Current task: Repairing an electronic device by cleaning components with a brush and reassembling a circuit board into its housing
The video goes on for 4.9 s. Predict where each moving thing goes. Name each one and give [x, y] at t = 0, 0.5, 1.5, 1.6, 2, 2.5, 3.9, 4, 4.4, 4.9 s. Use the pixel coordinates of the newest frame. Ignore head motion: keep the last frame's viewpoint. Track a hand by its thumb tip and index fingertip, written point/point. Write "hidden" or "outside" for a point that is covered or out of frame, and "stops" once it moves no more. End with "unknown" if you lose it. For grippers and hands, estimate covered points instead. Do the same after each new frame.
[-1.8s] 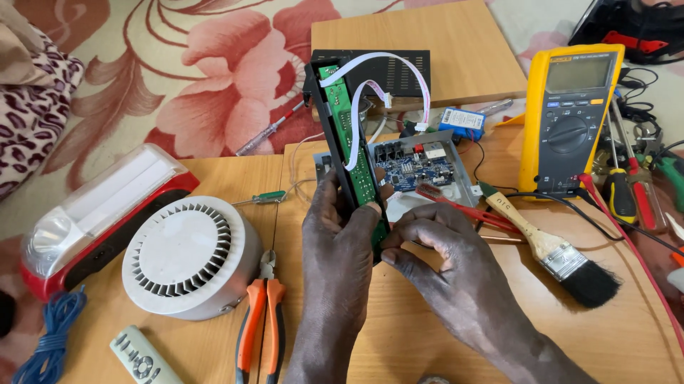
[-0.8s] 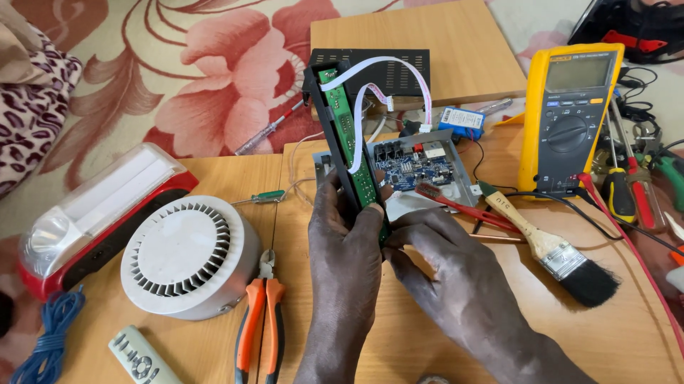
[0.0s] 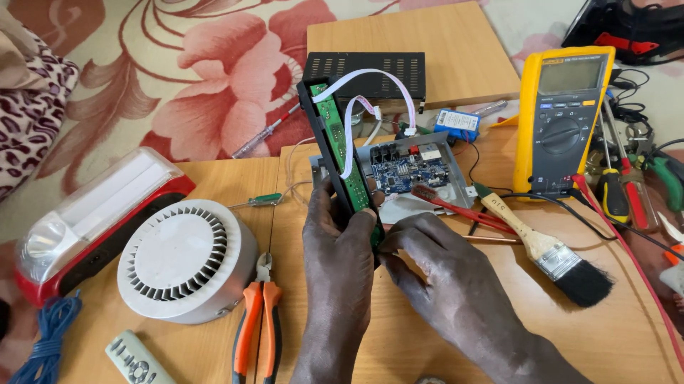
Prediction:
black panel with green circuit board and ribbon cables: [342, 169] [338, 178] [322, 193] [315, 193] [318, 196] [333, 201] [405, 210] stops
left hand: [367, 217]/[364, 180] [366, 213]/[355, 172] [326, 198]/[337, 180] [316, 196]/[325, 178] [318, 201]/[330, 180] [335, 204]/[345, 189] [404, 238]/[430, 203] [405, 237]/[428, 202] [403, 239]/[424, 204] [406, 239]/[424, 192]
right hand: [389, 258]/[385, 249] [391, 242]/[398, 236] [374, 276]/[371, 273] [357, 291]/[355, 288] [349, 308]/[341, 315] [397, 262]/[393, 261] [412, 225]/[413, 219] [412, 224]/[412, 219] [413, 223]/[412, 217] [414, 226]/[417, 222]

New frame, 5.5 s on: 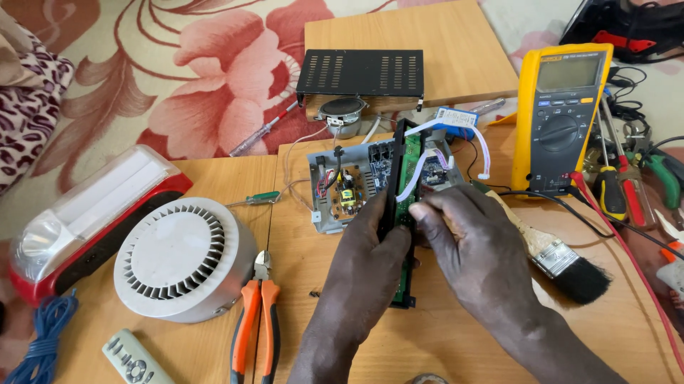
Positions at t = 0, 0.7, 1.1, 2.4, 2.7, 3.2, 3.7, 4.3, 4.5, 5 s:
black panel with green circuit board and ribbon cables: [403, 210] [326, 195] [328, 194] [371, 207] [384, 212] [391, 214] [390, 214] [393, 213] [387, 214] [318, 201]
left hand: [403, 230]/[427, 196] [331, 207]/[342, 181] [333, 208]/[346, 182] [369, 225]/[388, 191] [384, 232]/[406, 203] [389, 233]/[410, 209] [387, 235]/[404, 205] [392, 232]/[410, 204] [388, 231]/[404, 202] [320, 216]/[325, 184]
right hand: [418, 211]/[423, 199] [342, 317]/[340, 312] [353, 311]/[353, 311] [407, 222]/[403, 213] [404, 221]/[401, 216] [404, 225]/[404, 222] [408, 230]/[405, 220] [408, 229]/[407, 214] [407, 227]/[398, 218] [339, 313]/[341, 303]

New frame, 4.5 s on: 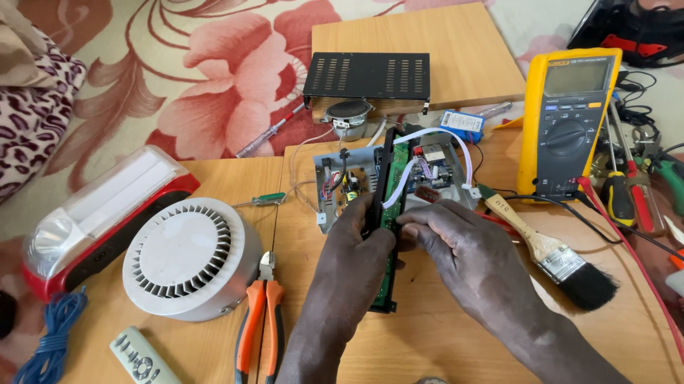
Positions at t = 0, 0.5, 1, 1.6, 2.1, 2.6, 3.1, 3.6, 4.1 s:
black panel with green circuit board and ribbon cables: [391, 217] [323, 203] [340, 215] [406, 256] [409, 253] [407, 254] [411, 260] stops
left hand: [393, 234]/[409, 206] [325, 218]/[330, 187] [340, 231]/[353, 204] [398, 269]/[423, 217] [398, 261]/[424, 223] [397, 257]/[424, 217] [406, 270]/[435, 219] [406, 265]/[431, 222] [401, 265]/[430, 227]
right hand: [412, 230]/[402, 221] [343, 315]/[344, 306] [398, 240]/[400, 240] [462, 177]/[470, 166] [444, 191]/[443, 184] [445, 195]/[443, 187] stops

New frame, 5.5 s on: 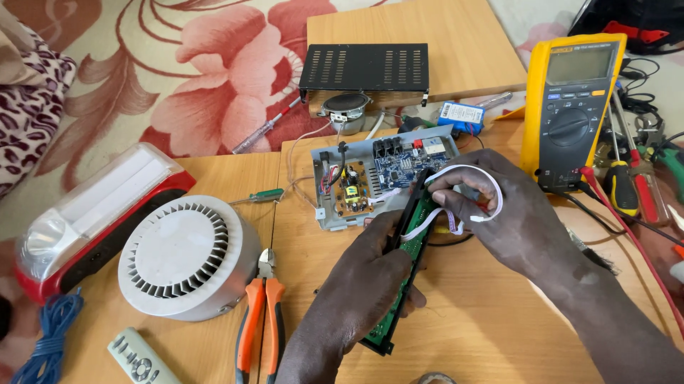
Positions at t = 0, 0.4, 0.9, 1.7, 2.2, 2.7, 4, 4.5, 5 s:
black panel with green circuit board and ribbon cables: [405, 256] [404, 256] [404, 255] [405, 253] [404, 253] [404, 252] [373, 224] [350, 210] [343, 200]
pink-handled screwdriver with yellow sleeve: [442, 230] [442, 230] [442, 230] [442, 230] [442, 230] [442, 230] [442, 230] [463, 178] [515, 163]
left hand: [398, 259]/[424, 218] [398, 257]/[425, 219] [398, 256]/[426, 220] [399, 257]/[425, 220] [397, 253]/[423, 222] [396, 252]/[424, 216] [369, 237]/[381, 182] [347, 228]/[355, 180] [353, 213]/[329, 167]
right hand: [437, 193]/[431, 188] [438, 192]/[432, 191] [440, 191]/[438, 186] [456, 177]/[454, 170] [442, 186]/[441, 179] [441, 187]/[441, 183] [453, 237]/[451, 222] [471, 192]/[468, 183] [489, 193]/[479, 170]

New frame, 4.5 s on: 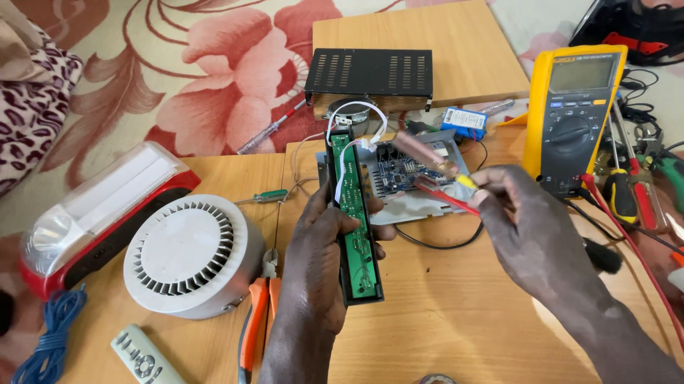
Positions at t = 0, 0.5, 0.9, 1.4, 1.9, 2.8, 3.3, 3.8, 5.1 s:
black panel with green circuit board and ribbon cables: [354, 211] [347, 201] [346, 201] [346, 199] [347, 200] [346, 199] [346, 198] [343, 199] [373, 208]
pink-handled screwdriver with yellow sleeve: [466, 181] [519, 167] [503, 173] [497, 172] [491, 179] [492, 178] [479, 178] [480, 187] [545, 143]
left hand: [351, 228]/[359, 182] [357, 214]/[333, 168] [358, 212]/[319, 164] [360, 210]/[327, 166] [358, 208]/[326, 165] [359, 210]/[325, 165] [359, 212]/[325, 163] [358, 213]/[318, 165] [383, 218]/[370, 182]
right hand: [473, 195]/[470, 187] [491, 197]/[482, 174] [475, 201]/[461, 184] [469, 198]/[456, 182] [453, 201]/[457, 189] [429, 212]/[426, 204] [412, 217]/[435, 221] [405, 225]/[422, 225] [475, 189]/[481, 159]

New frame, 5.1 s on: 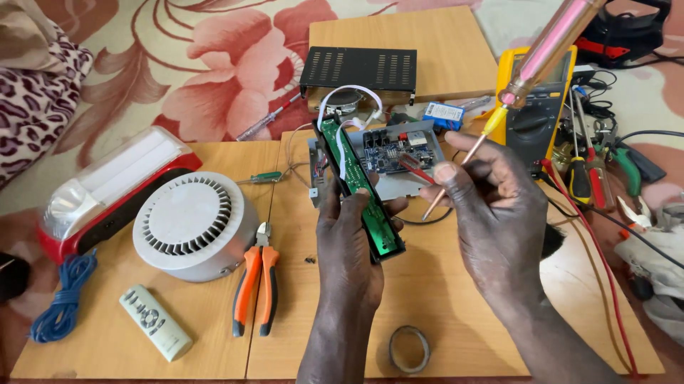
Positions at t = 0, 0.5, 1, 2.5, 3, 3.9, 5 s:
black panel with green circuit board and ribbon cables: [358, 187] [379, 204] [349, 208] [350, 196] stops
pink-handled screwdriver with yellow sleeve: [497, 117] [482, 152] [494, 148] [476, 151] [467, 155] [461, 156] [457, 157]
left hand: [366, 195]/[356, 163] [390, 221]/[382, 183] [325, 197]/[360, 200] [325, 184]/[366, 189] [323, 188]/[364, 192] [324, 188]/[369, 193] [329, 185]/[362, 198]
right hand: [445, 164]/[452, 138] [432, 189]/[435, 168] [434, 194]/[430, 171] [420, 188]/[423, 180] [405, 199]/[402, 184] [386, 201]/[393, 196] [375, 201]/[393, 213]

